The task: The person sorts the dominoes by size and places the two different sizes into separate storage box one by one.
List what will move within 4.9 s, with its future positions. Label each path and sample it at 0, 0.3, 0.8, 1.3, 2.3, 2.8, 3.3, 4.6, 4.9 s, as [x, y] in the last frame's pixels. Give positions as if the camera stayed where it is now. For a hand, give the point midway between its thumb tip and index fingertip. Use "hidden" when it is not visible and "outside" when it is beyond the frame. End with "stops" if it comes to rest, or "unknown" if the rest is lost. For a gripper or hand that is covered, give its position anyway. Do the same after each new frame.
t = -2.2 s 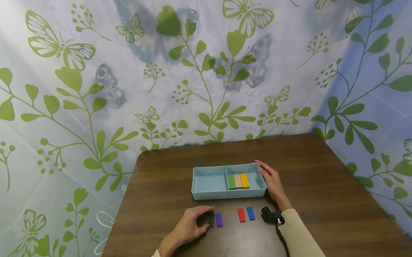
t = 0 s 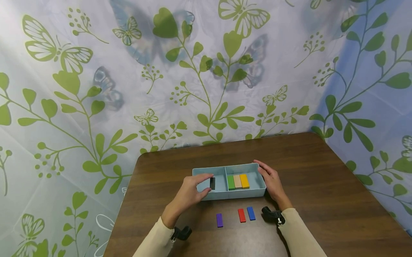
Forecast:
black domino: [212, 183] [216, 180] [222, 180] [222, 181] stops
left hand: [215, 184] [219, 180] [225, 179] [226, 179] [227, 180] [228, 178] [229, 179] [224, 211] [223, 214]

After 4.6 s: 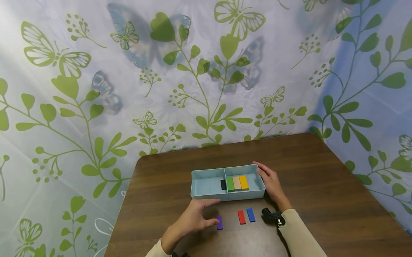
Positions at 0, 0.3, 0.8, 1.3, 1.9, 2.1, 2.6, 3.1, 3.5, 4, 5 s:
purple domino: [220, 222] [220, 222] [220, 222] [220, 222] [219, 220] [219, 218] [216, 204] [213, 192] [215, 186] [217, 184] [218, 184]
left hand: [223, 213] [222, 216] [223, 220] [225, 221] [224, 219] [223, 217] [219, 204] [217, 192] [220, 187] [222, 184] [223, 183]

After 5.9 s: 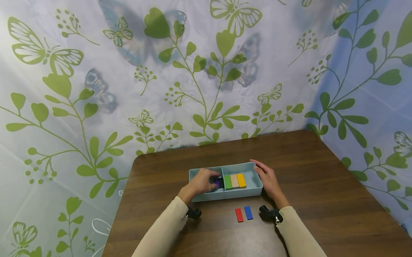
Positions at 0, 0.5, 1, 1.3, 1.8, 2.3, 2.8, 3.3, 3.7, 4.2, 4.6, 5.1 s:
red domino: [239, 215] [239, 215] [239, 215] [239, 215] [239, 215] [239, 215] [239, 215] [240, 215] [239, 215] [237, 216] [231, 209] [216, 195]
left hand: [222, 182] [223, 178] [228, 182] [232, 188] [239, 203] [239, 210] [242, 214] [244, 215] [244, 214] [242, 215] [236, 210] [221, 195]

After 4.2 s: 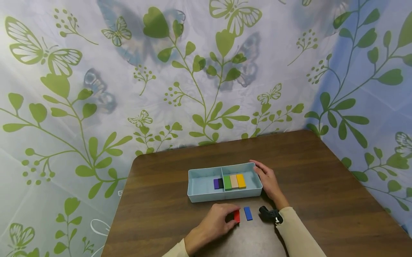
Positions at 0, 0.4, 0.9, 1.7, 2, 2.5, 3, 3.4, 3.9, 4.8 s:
red domino: [237, 216] [230, 210] [216, 195] [208, 183] [208, 182] [210, 183] [209, 183] [210, 183] [211, 184] [213, 184]
left hand: [242, 216] [235, 211] [220, 196] [212, 184] [213, 183] [215, 182] [214, 182] [214, 182] [215, 183] [217, 183]

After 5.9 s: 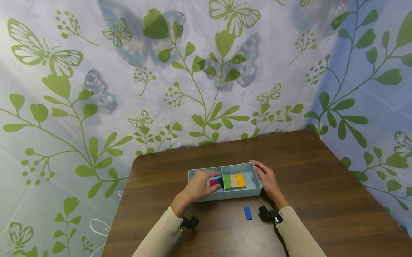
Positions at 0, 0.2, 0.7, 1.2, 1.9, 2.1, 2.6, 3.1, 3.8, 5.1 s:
blue domino: [248, 213] [248, 213] [248, 213] [248, 213] [248, 213] [248, 213] [247, 212] [248, 214] [249, 213] [241, 204]
left hand: [224, 181] [227, 184] [238, 191] [248, 201] [252, 208] [253, 210] [255, 211] [255, 213] [254, 212] [247, 204]

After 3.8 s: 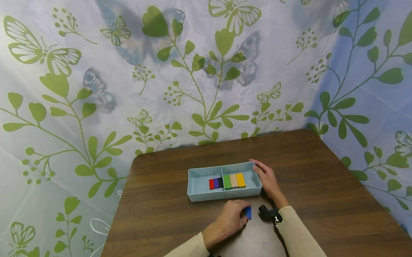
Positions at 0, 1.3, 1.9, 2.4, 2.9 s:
blue domino: [248, 213] [241, 204] [221, 187] [207, 181] [206, 182]
left hand: [253, 212] [247, 204] [226, 187] [212, 181] [211, 182]

